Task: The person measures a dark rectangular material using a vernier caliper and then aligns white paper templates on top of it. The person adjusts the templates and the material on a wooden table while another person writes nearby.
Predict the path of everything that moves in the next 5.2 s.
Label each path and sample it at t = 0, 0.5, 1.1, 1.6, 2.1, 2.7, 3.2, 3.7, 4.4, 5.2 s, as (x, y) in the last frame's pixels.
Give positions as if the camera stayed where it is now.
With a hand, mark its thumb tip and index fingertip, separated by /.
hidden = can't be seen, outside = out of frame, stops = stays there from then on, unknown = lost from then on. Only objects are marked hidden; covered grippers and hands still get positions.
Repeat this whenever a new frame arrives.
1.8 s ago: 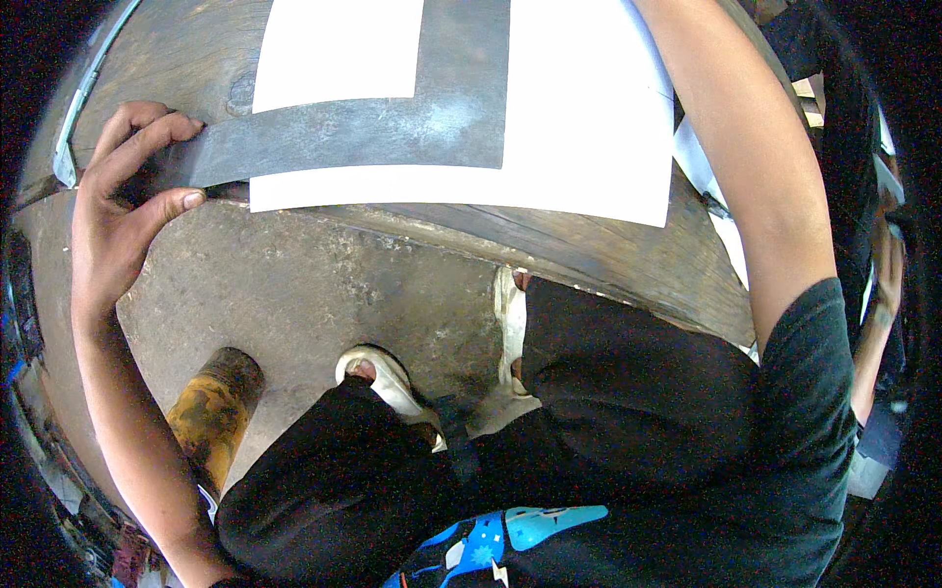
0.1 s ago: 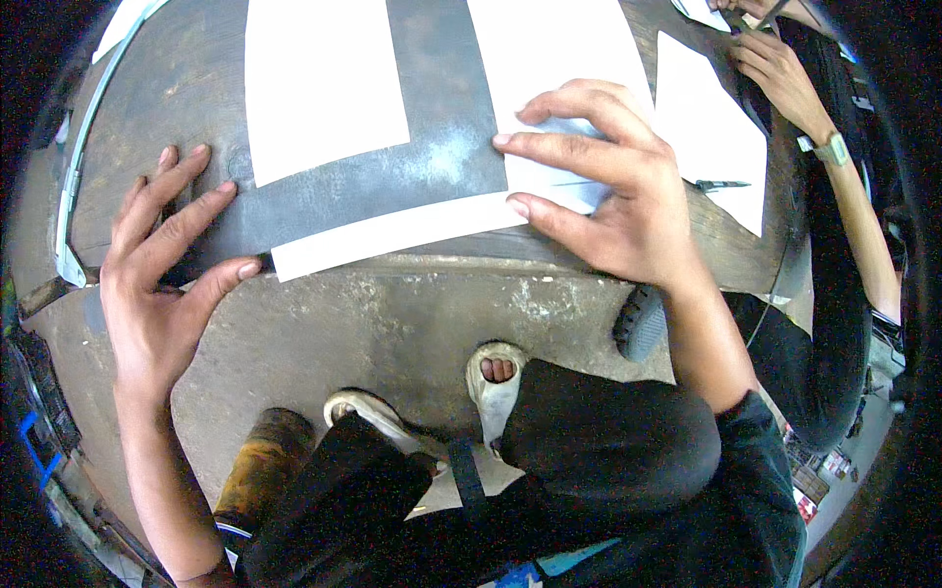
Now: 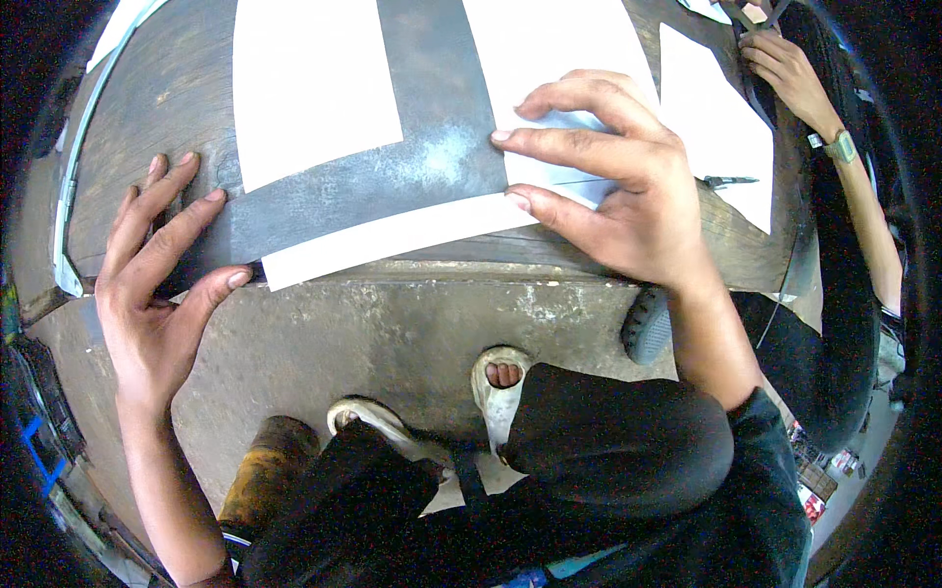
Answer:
left hand: (235, 279)/(211, 193) (235, 276)/(211, 191) (235, 275)/(207, 195) (241, 276)/(207, 192) (239, 275)/(210, 200) (239, 276)/(209, 198) (240, 272)/(210, 199) (255, 265)/(223, 193) (252, 263)/(222, 194) (244, 269)/(214, 198)
right hand: (527, 196)/(502, 139) (532, 190)/(502, 134) (533, 186)/(483, 136) (529, 193)/(483, 131) (531, 192)/(483, 133) (530, 188)/(484, 136) (531, 187)/(489, 136) (541, 180)/(498, 131) (538, 179)/(497, 130) (518, 185)/(478, 135)

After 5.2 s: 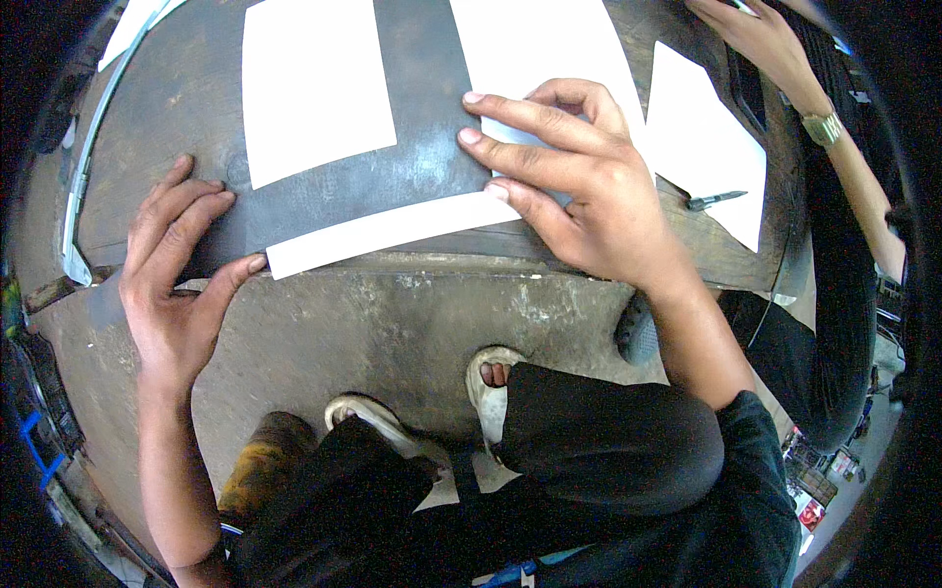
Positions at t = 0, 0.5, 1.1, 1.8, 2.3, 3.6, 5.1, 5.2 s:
dark steel L-shaped square: (437, 159) (431, 164) (410, 163) (408, 159) (413, 156) (442, 151) (446, 188) (444, 177)
left hand: (249, 266)/(223, 198) (259, 270)/(228, 207) outside outside outside (257, 277)/(226, 190) (249, 215)/(225, 131) (234, 276)/(216, 193)
right hand: (505, 189)/(466, 142) (490, 208)/(460, 130) (479, 191)/(468, 102) (484, 181)/(468, 106) (483, 183)/(469, 109) (501, 180)/(475, 106) outside outside

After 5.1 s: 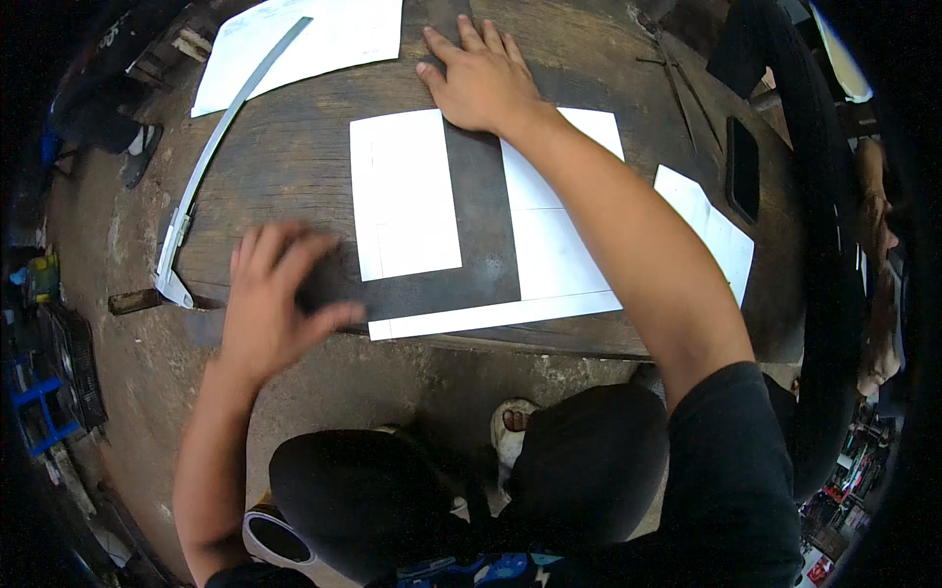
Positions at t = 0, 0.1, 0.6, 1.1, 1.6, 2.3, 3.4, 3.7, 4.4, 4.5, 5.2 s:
dark steel L-shaped square: (489, 275) (489, 276) (504, 251) (486, 216) (502, 205) (471, 217) (468, 223) (470, 223) stops
white paper sheet with drawn lines: (493, 210) (493, 210) (493, 210) (484, 179) stops
left hand: (348, 288)/(332, 223) (329, 328)/(323, 269) (313, 305)/(315, 252) (304, 262)/(295, 209) (346, 252)/(331, 195) (311, 265)/(297, 214) (312, 268)/(302, 212) (312, 263)/(302, 212) (319, 263)/(308, 212) (320, 264)/(308, 212) (330, 261)/(312, 213)
right hand: (423, 67)/(433, 26) (427, 59)/(436, 21) (504, 110)/(502, 59) (511, 252)/(510, 207) (548, 218)/(557, 158) (491, 191)/(501, 145) (508, 252)/(493, 217) (508, 254)/(494, 218) (514, 253)/(497, 216) stops

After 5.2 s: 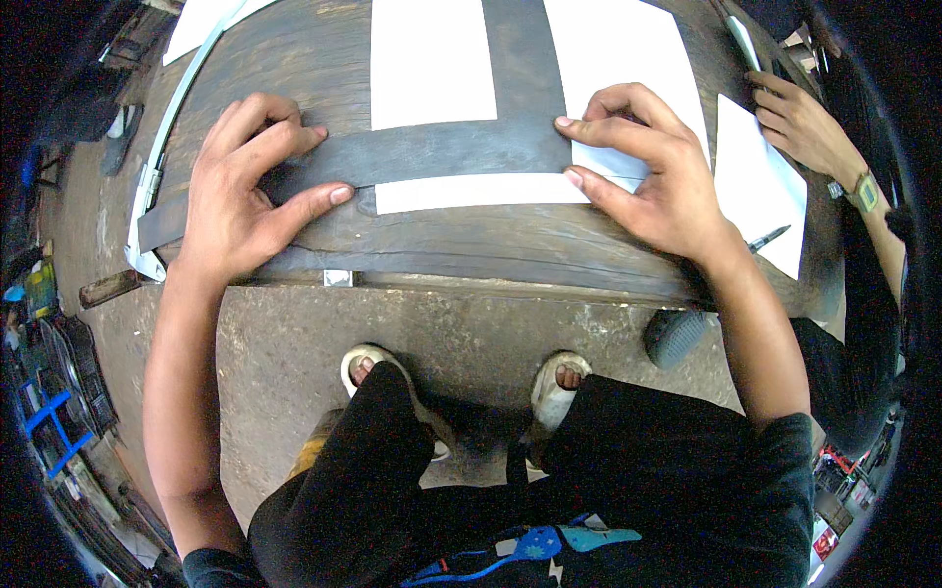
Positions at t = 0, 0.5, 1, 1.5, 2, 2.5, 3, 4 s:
left hand: (337, 197)/(310, 139) (337, 194)/(313, 138) (337, 196)/(312, 141) (343, 181)/(306, 141) (341, 154)/(308, 101) (338, 199)/(360, 141) (337, 196)/(362, 144) (337, 191)/(368, 147)

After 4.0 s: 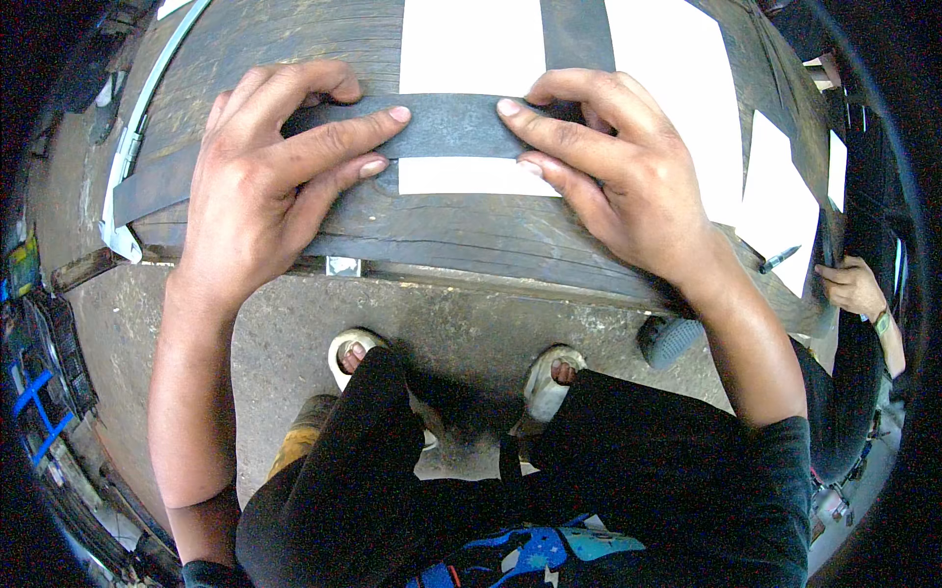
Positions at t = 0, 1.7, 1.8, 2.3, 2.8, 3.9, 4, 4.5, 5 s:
dark steel L-shaped square: (583, 121) (569, 120) (561, 123) (555, 120) (556, 118) (558, 119) (560, 119) (569, 117) (570, 117)
left hand: (346, 164)/(390, 115) (372, 136)/(370, 108) (363, 154)/(369, 111) (353, 166)/(374, 117) (352, 164)/(379, 118) (351, 157)/(372, 121) (353, 156)/(373, 120) (351, 155)/(382, 114) (354, 158)/(387, 120)
right hand: (545, 158)/(502, 115) (630, 153)/(611, 86) (622, 164)/(605, 92) (602, 165)/(595, 95) (603, 163)/(593, 94) (602, 161)/(592, 95) (603, 161)/(594, 95) (613, 161)/(600, 93) (616, 162)/(602, 95)

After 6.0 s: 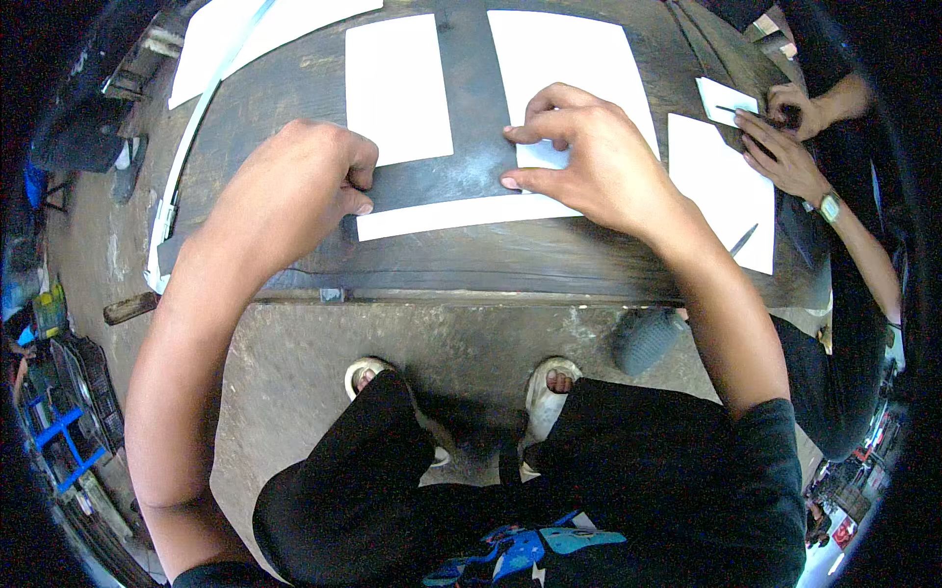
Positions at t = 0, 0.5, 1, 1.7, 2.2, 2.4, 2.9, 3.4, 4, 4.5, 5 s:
left hand: (351, 205)/(350, 178) (353, 182)/(477, 74) (346, 180)/(446, 74) (335, 225)/(334, 172) (338, 216)/(337, 166) (341, 216)/(335, 165) stops
right hand: (512, 180)/(514, 139) (501, 178)/(489, 111) (468, 132)/(461, 72) (475, 139)/(469, 79) (489, 132)/(472, 79) (485, 132)/(467, 78) (485, 138)/(479, 78) (485, 136)/(479, 77) (486, 138)/(478, 77) (489, 130)/(469, 76) (491, 131)/(472, 78)

